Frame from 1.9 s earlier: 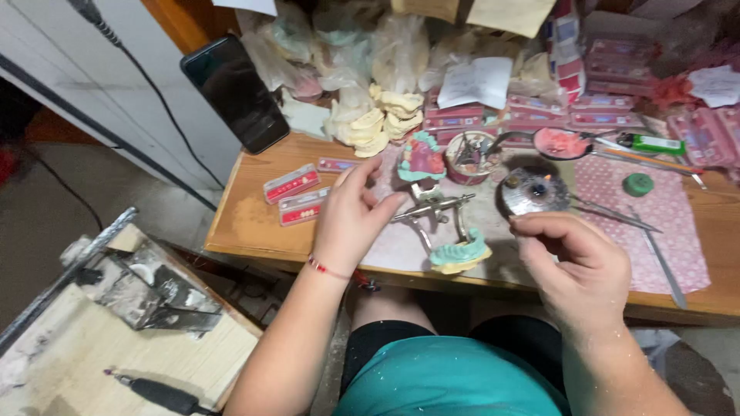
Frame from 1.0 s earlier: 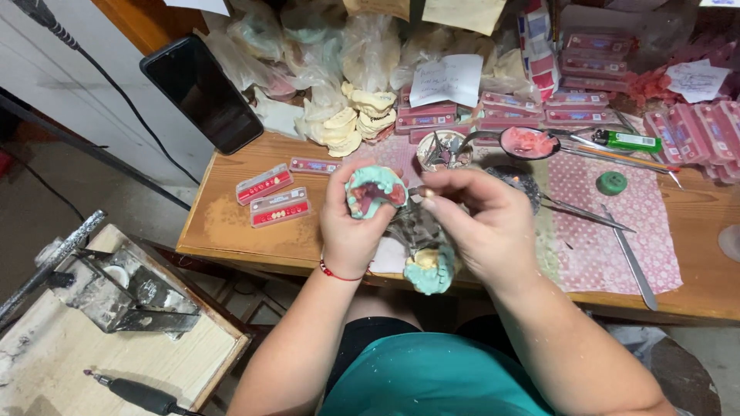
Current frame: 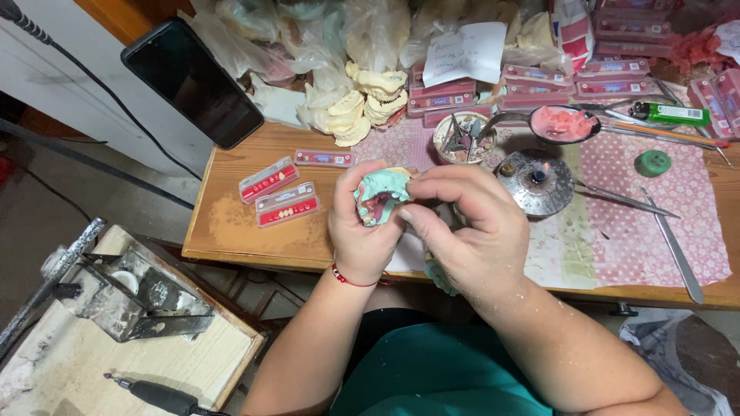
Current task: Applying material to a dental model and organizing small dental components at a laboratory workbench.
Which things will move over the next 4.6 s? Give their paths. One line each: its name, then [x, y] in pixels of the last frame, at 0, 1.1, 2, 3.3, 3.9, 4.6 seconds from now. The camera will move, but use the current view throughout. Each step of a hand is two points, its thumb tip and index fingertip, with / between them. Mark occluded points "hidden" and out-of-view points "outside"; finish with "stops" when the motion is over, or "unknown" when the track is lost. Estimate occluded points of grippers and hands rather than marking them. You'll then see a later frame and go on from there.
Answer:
metal articulator with teal dental casts: [399, 215] [397, 215] [412, 219] [456, 242] [459, 242] [448, 253]
left hand: [409, 200]/[376, 165] [401, 199]/[377, 167] [393, 191]/[365, 150] [477, 290]/[468, 214] [441, 334]/[473, 214] [419, 271]/[454, 222]
right hand: [404, 206]/[413, 189] [405, 199]/[406, 194] [451, 293]/[465, 195] [447, 293]/[480, 214] [451, 297]/[478, 217] [454, 307]/[480, 233]

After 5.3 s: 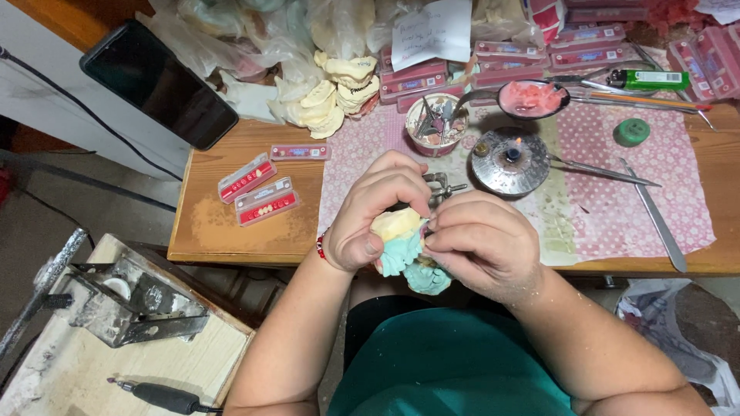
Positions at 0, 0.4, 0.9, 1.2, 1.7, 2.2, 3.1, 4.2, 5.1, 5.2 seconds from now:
metal articulator with teal dental casts: [412, 235] [408, 237] [409, 238] [409, 238] [415, 241] [424, 238] [427, 226] [407, 227] stops
left hand: [374, 259]/[425, 216] [374, 262]/[426, 218] [378, 264]/[428, 219] [377, 265]/[429, 219] [375, 244]/[423, 215] [401, 253]/[433, 209] [443, 262]/[420, 193] [416, 258]/[386, 200] [429, 271]/[400, 202] [429, 271]/[402, 202]
right hand: [421, 248]/[427, 246] [420, 245]/[426, 247] [424, 247]/[427, 249] [423, 247]/[428, 248] [455, 324]/[450, 223] [431, 290]/[475, 228] [434, 279]/[477, 217] [418, 278]/[448, 238] [429, 276]/[440, 224] [431, 276]/[439, 224]

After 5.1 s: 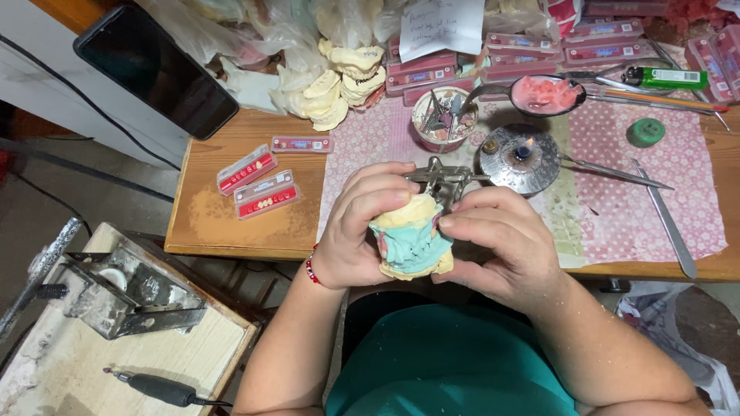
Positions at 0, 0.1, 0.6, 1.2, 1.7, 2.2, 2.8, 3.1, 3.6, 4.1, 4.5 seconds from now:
metal articulator with teal dental casts: [414, 226] [415, 226] [416, 224] [417, 223] [417, 222] [418, 222] [400, 214] [385, 197] [402, 186] [410, 187] [440, 179]
metal wax carving tool: [615, 174] [615, 174] [615, 174] [615, 174] [615, 174] [615, 174] [587, 168] [605, 163] [568, 172] [590, 174] [627, 140]
round metal alcohol burner: [520, 159] [520, 159] [520, 159] [520, 159] [520, 159] [520, 159] [520, 159] [520, 159] [521, 160] [530, 139] [530, 139]
left hand: [434, 271]/[406, 199] [433, 271]/[408, 199] [439, 256]/[413, 191] [440, 256]/[414, 190] [440, 255]/[413, 191] [441, 256]/[414, 192] [406, 267]/[369, 178] [378, 246]/[339, 153] [373, 197]/[392, 158] [366, 181]/[395, 153] [398, 159]/[417, 127]
right hand: [433, 276]/[447, 223] [435, 276]/[446, 222] [435, 269]/[438, 216] [436, 269]/[438, 217] [438, 268]/[438, 216] [437, 269]/[442, 216] [597, 175]/[610, 169] [640, 180]/[631, 180] [512, 206]/[578, 154] [559, 171]/[611, 152] [616, 127]/[597, 125]

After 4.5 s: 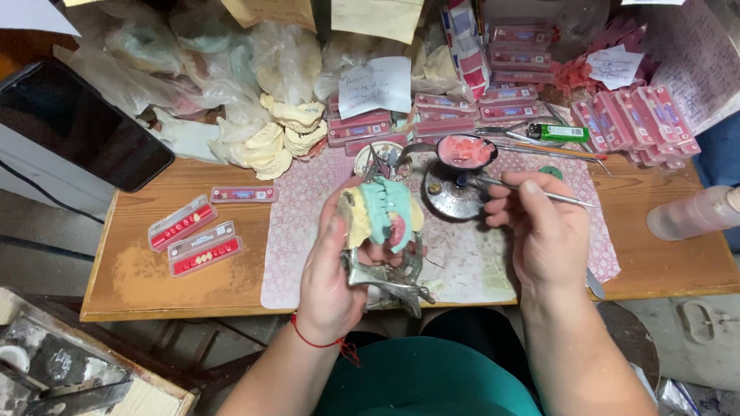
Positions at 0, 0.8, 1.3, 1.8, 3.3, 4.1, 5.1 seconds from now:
metal articulator with teal dental casts: [382, 233] [403, 228] stops
metal wax carving tool: [534, 193] [561, 191] [540, 193] [541, 192] [521, 182] [501, 215] [504, 244]
left hand: [340, 219]/[358, 184] [368, 208]/[384, 187] stops
right hand: [524, 183]/[510, 179] [567, 184]/[554, 181] [544, 190]/[534, 186] [544, 185]/[532, 184] [546, 173]/[524, 176] [528, 203]/[506, 210] [519, 252]/[506, 243]

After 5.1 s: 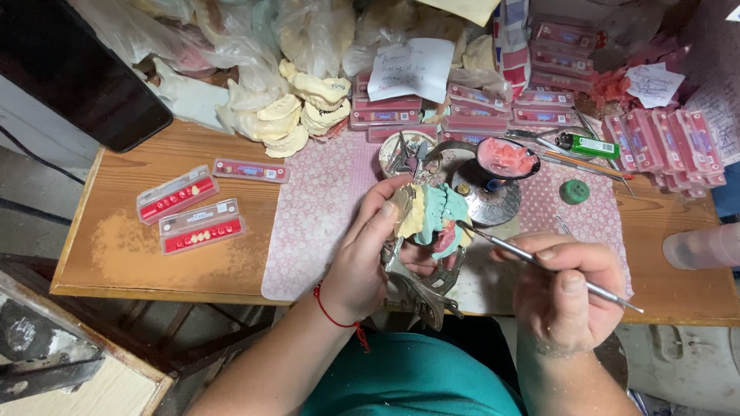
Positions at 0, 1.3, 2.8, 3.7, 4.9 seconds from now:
metal wax carving tool: [548, 267] [532, 292] [584, 223] [576, 217] [558, 197]
right hand: [568, 278]/[548, 264] [538, 306]/[520, 286] [595, 222]/[575, 212] [586, 211]/[568, 206] [588, 193]/[562, 191]

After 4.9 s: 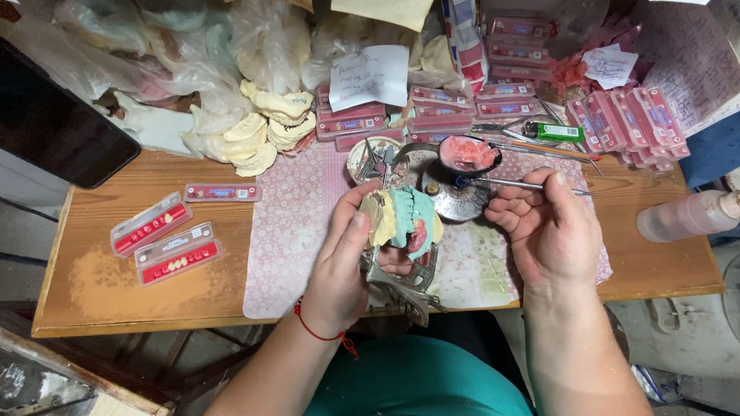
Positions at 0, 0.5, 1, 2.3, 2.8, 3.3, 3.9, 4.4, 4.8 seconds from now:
metal wax carving tool: [526, 185] [515, 233] [514, 240] [511, 256] [512, 252] [514, 262] [512, 263] [511, 265] [509, 272]
right hand: [553, 178]/[529, 178] [546, 230]/[519, 230] [535, 246]/[513, 237] [530, 267]/[507, 257] [527, 264]/[505, 249] [528, 273]/[503, 263] [523, 274]/[498, 261] [523, 279]/[498, 263] [520, 291]/[492, 268]

